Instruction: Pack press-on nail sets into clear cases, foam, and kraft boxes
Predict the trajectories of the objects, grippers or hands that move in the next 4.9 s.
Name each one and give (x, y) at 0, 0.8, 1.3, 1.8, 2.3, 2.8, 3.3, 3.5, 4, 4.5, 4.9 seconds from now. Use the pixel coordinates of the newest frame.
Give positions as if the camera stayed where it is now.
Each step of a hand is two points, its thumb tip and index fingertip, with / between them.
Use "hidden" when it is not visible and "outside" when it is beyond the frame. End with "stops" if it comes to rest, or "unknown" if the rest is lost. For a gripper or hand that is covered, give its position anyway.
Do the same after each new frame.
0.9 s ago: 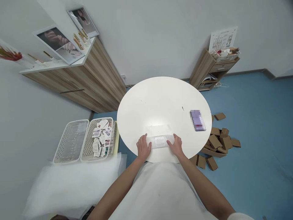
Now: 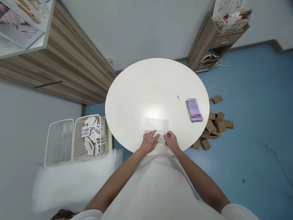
nail case in white foam wrap: (159, 136) (155, 134) (148, 139) (149, 138) (149, 136) (149, 135) (153, 137) (152, 135) (153, 132) (151, 133) (137, 131)
left hand: (157, 142)/(160, 135) (151, 148)/(154, 140) (143, 144)/(139, 140) (147, 145)/(147, 146) (148, 148)/(150, 144) (150, 148)/(151, 137) (149, 143)/(147, 133) (148, 141)/(147, 133) (149, 137)/(145, 130) (148, 137)/(143, 135) (133, 135)/(131, 134)
right hand: (165, 135)/(165, 136) (160, 142)/(159, 133) (151, 149)/(150, 139) (150, 148)/(150, 140) (152, 142)/(151, 137) (152, 151)/(149, 138) (154, 147)/(154, 144) (155, 142)/(156, 142) (157, 134)/(158, 125) (156, 139)/(156, 131) (139, 136)/(141, 128)

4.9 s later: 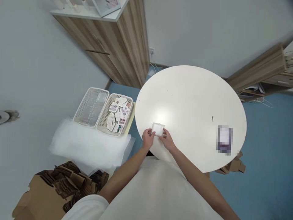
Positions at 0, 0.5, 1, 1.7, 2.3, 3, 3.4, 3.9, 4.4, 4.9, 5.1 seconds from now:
nail case in white foam wrap: (158, 130) (145, 112) stops
brown kraft mailer box: (39, 200) (39, 200) (39, 200) (39, 200) (39, 200) (39, 200) (43, 212) (47, 210) (32, 213) (35, 215) (31, 216)
left hand: (154, 132)/(152, 130) (141, 118)/(140, 114) (140, 119)/(139, 116) (141, 150)/(143, 146) (104, 186)/(106, 177) outside outside outside outside outside outside
right hand: (160, 136)/(163, 129) (142, 121)/(146, 114) (142, 127)/(147, 117) (154, 152)/(153, 145) (122, 169)/(121, 161) (67, 214)/(60, 203) (60, 217)/(56, 205) outside outside outside/(26, 217) outside

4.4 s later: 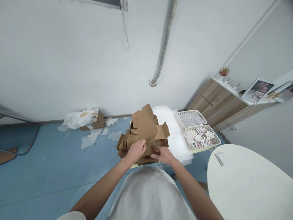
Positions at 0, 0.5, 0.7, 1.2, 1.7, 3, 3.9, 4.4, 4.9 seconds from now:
brown kraft mailer box: (147, 127) (146, 130) (146, 128) (151, 132) (161, 126) outside (257, 219) (258, 217) (250, 215)
left hand: (144, 145)/(145, 146) (148, 151)/(149, 151) (150, 151)/(152, 151) (138, 142)/(132, 131) (143, 141)/(136, 131) (243, 204)/(240, 201) (234, 193)/(233, 190) outside/(237, 219) (229, 209)/(240, 214)
right hand: (153, 155)/(153, 146) (162, 139)/(162, 130) (160, 137)/(163, 127) (167, 137)/(168, 126) (179, 140)/(182, 129) outside outside outside outside

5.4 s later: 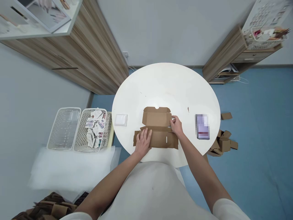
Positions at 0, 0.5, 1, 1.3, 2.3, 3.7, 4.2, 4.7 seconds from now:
brown kraft mailer box: (157, 130) (156, 134) (154, 144) (152, 146) (150, 147) (147, 150) (147, 149) (152, 150)
left hand: (151, 147)/(151, 131) (149, 147)/(153, 131) (147, 155)/(152, 138) (140, 154)/(137, 137) (139, 150)/(139, 144) (140, 162)/(140, 138) (143, 163)/(141, 138) (147, 168)/(145, 142)
right hand: (171, 121)/(171, 117) (171, 128)/(172, 123) (160, 161)/(161, 140) (162, 158)/(161, 140) (157, 159)/(158, 141) (157, 161)/(164, 144) (161, 155)/(164, 147) (165, 155)/(167, 155)

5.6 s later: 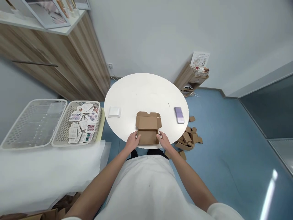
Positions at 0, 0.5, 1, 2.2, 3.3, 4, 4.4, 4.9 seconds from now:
nail case in white foam wrap: (114, 112) (114, 112) (114, 112) (117, 112) (161, 123) (160, 125) (156, 123) (155, 120)
brown kraft mailer box: (148, 131) (153, 127) (160, 120) (161, 118) (161, 118) (161, 121) (155, 120) (153, 119)
left hand: (140, 135)/(138, 131) (145, 132)/(144, 130) (154, 127)/(150, 124) (113, 113)/(113, 112) (162, 127)/(160, 125) (157, 128)/(153, 123) (146, 122)/(146, 125) (137, 108)/(143, 113)
right hand: (158, 136)/(160, 131) (160, 135)/(160, 129) (169, 129)/(170, 122) (120, 113)/(121, 111) (164, 128)/(163, 125) (169, 125)/(168, 121) (165, 122)/(162, 122) (168, 107)/(160, 111)

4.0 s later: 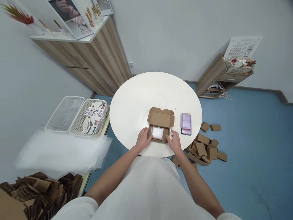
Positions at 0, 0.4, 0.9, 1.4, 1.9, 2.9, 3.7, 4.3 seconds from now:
nail case in white foam wrap: (157, 133) (151, 131) (146, 128) (146, 128) hidden hidden hidden hidden
brown kraft mailer box: (160, 128) (154, 126) (152, 124) (148, 126) (149, 129) (148, 130) (149, 128) (150, 129)
left hand: (152, 136)/(151, 129) (143, 127)/(144, 129) (135, 111)/(143, 116) (131, 115)/(141, 116) (139, 125)/(142, 125) (141, 141)/(139, 127) (141, 128)/(141, 121) (138, 126)/(139, 123)
right hand: (167, 136)/(168, 130) (164, 130)/(162, 130) (170, 113)/(161, 116) (169, 116)/(159, 118) (162, 126)/(158, 125) (155, 141)/(159, 130) (161, 127)/(159, 124) (161, 128)/(161, 125)

